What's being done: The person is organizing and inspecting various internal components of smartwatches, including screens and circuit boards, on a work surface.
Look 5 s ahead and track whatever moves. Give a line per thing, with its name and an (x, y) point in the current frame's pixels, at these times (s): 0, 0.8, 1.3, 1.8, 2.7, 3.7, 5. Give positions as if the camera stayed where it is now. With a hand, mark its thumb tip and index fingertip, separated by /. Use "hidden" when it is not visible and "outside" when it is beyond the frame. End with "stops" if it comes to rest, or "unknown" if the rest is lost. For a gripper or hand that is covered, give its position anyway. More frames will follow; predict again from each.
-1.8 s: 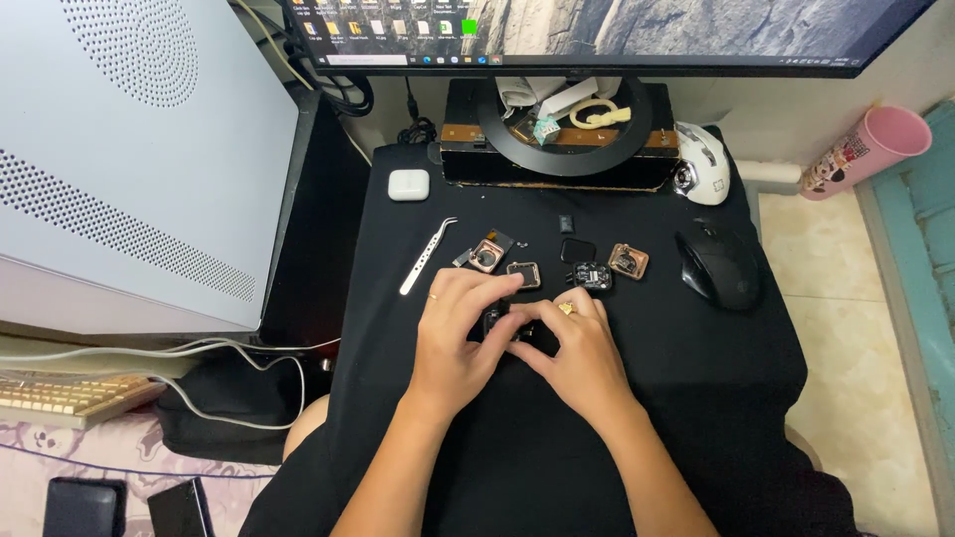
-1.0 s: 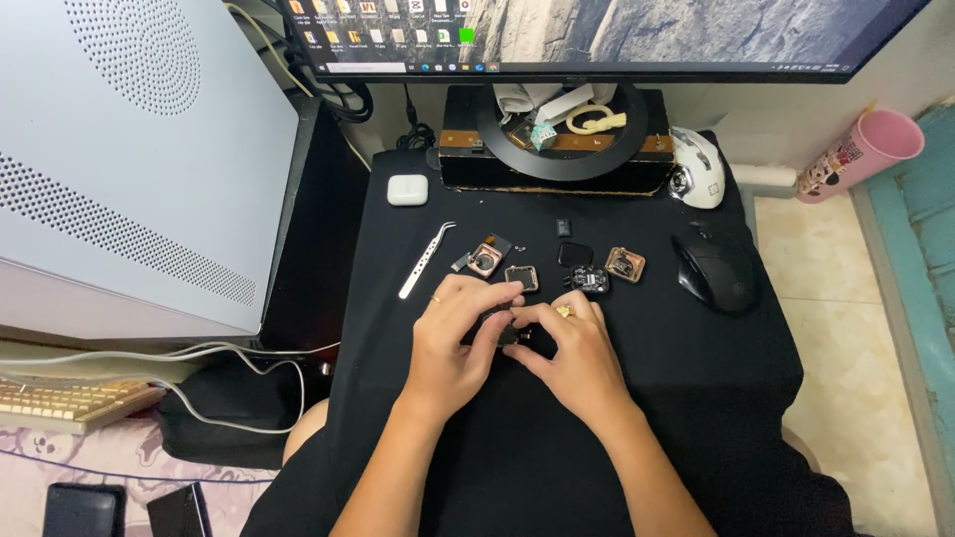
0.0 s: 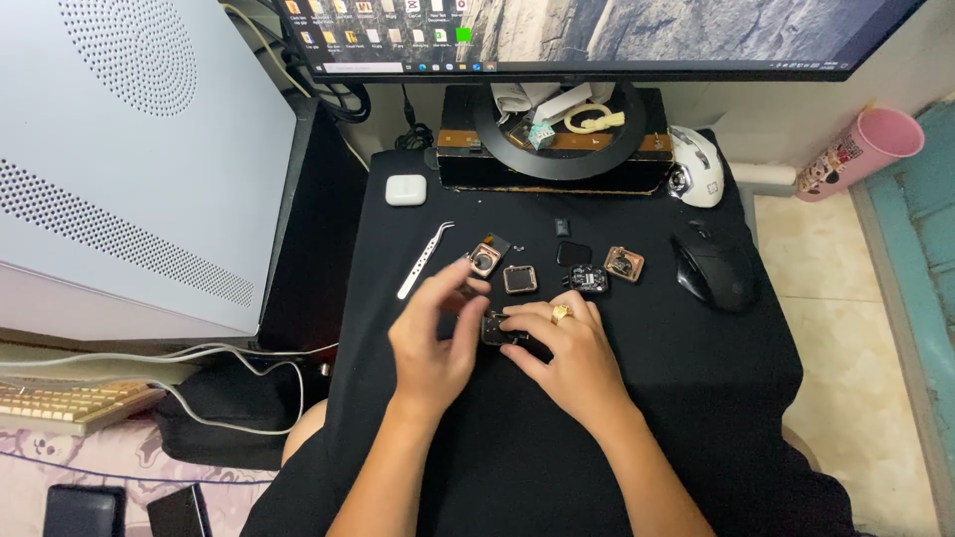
black precision screwdriver: (469, 292) (408, 273) (415, 272) (450, 283) (474, 293) (421, 274) (473, 289)
left hand: (481, 294)/(467, 256) (407, 266)/(378, 231) (414, 271)/(389, 233) (454, 287)/(421, 246) (471, 297)/(452, 255) (416, 268)/(392, 236) (467, 288)/(446, 248)
right hand: (506, 345)/(505, 330) (509, 342)/(509, 335) (508, 345)/(506, 329) (511, 335)/(512, 310) (524, 322)/(523, 328) (531, 315)/(524, 314) (526, 316)/(527, 321)

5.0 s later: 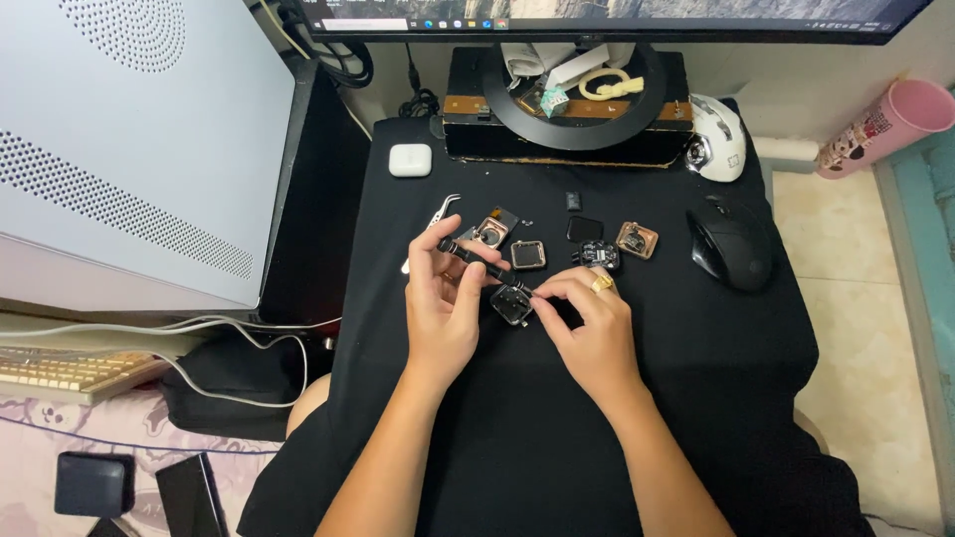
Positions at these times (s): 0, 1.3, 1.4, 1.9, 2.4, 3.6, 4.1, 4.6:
black precision screwdriver: (480, 264) (451, 264) (447, 260) (457, 263) stops
left hand: (475, 263)/(453, 221) (446, 256)/(413, 219) (447, 256)/(413, 219) (460, 259)/(432, 222) stops
right hand: (534, 292)/(536, 297) (518, 327)/(522, 314) (518, 324)/(522, 311) (521, 323)/(522, 313) (519, 324)/(520, 312) (500, 326)/(518, 306) (520, 325)/(517, 306) (520, 326)/(512, 297)

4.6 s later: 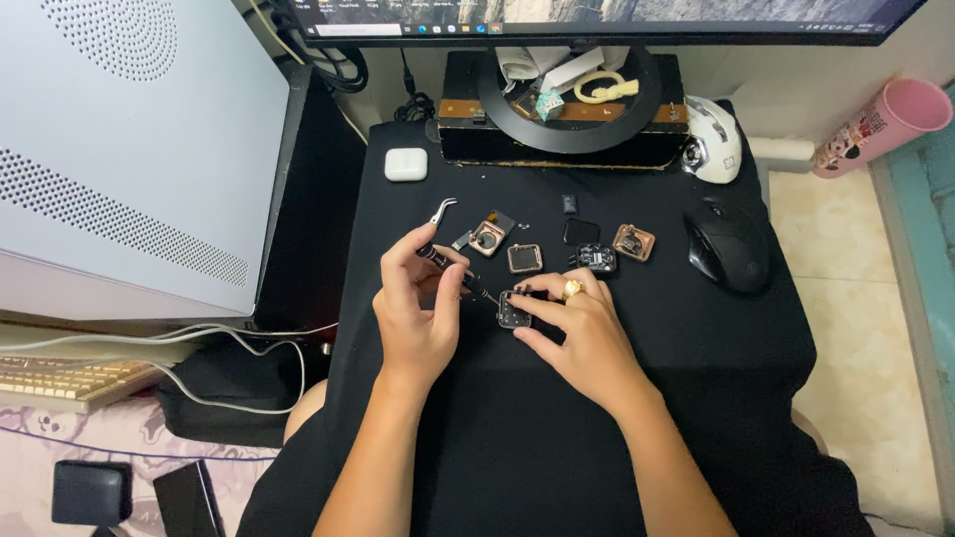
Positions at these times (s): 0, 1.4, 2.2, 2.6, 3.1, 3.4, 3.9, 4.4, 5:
black precision screwdriver: (454, 270) (487, 277) (487, 276) (489, 279) (488, 278) (488, 279) (488, 278) (489, 279) (507, 284)
left hand: (454, 264)/(428, 228) (499, 276)/(490, 242) (499, 279)/(492, 246) (502, 281)/(495, 248) (500, 282)/(493, 248) (501, 283)/(494, 248) (502, 286)/(495, 251) (501, 284)/(496, 251) (514, 288)/(516, 252)

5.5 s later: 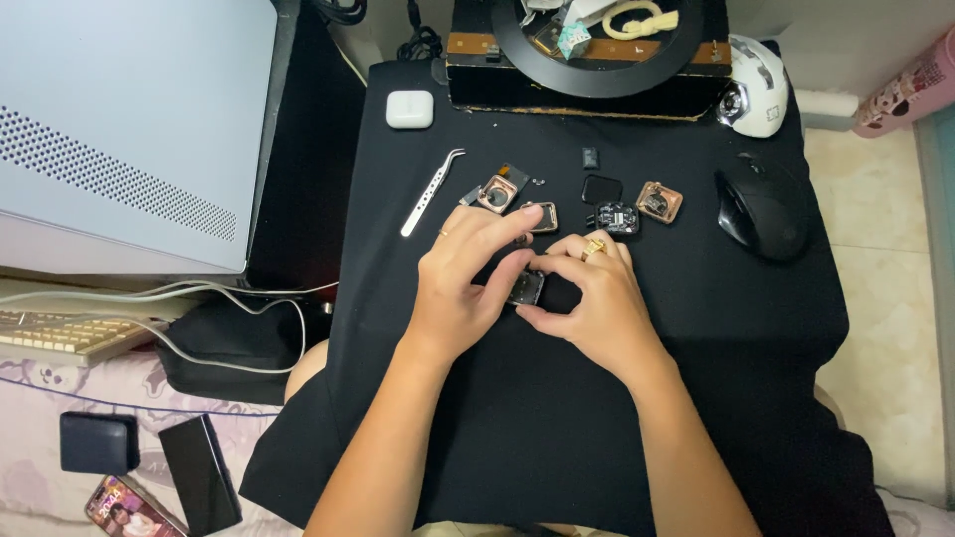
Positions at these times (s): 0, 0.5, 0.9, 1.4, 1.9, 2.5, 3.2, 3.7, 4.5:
left hand: (529, 245)/(535, 208) (528, 246)/(537, 206) (531, 243)/(540, 208) (523, 240)/(537, 203) (541, 243)/(542, 212) (548, 227)/(549, 197) (490, 256)/(495, 280) (503, 265)/(504, 275) (517, 260)/(516, 227)
right hand: (524, 308)/(529, 270) (524, 309)/(531, 272) (524, 307)/(531, 273) (524, 309)/(531, 273) (525, 307)/(533, 275) (553, 276)/(558, 244) unknown

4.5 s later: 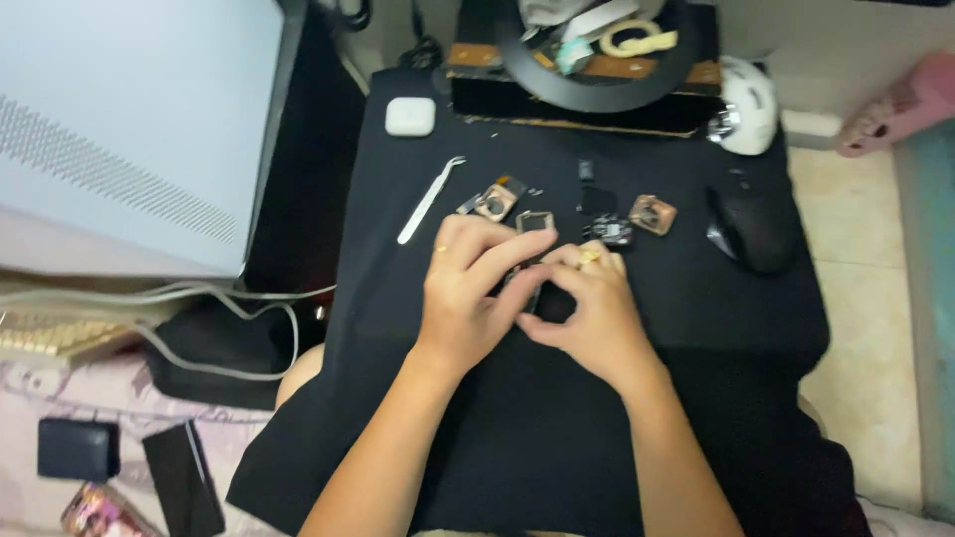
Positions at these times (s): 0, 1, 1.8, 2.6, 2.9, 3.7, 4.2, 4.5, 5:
open dark gray smartwatch case: (527, 297) (545, 293) stops
left hand: (543, 261)/(548, 228) (561, 253)/(580, 226) (560, 250)/(578, 220) (563, 251)/(577, 222) (567, 252)/(575, 224) (568, 244)/(570, 210) (567, 247)/(573, 216) (561, 242)/(569, 212) (560, 244)/(572, 212)
right hand: (523, 318)/(531, 281) (542, 315)/(549, 281) stops

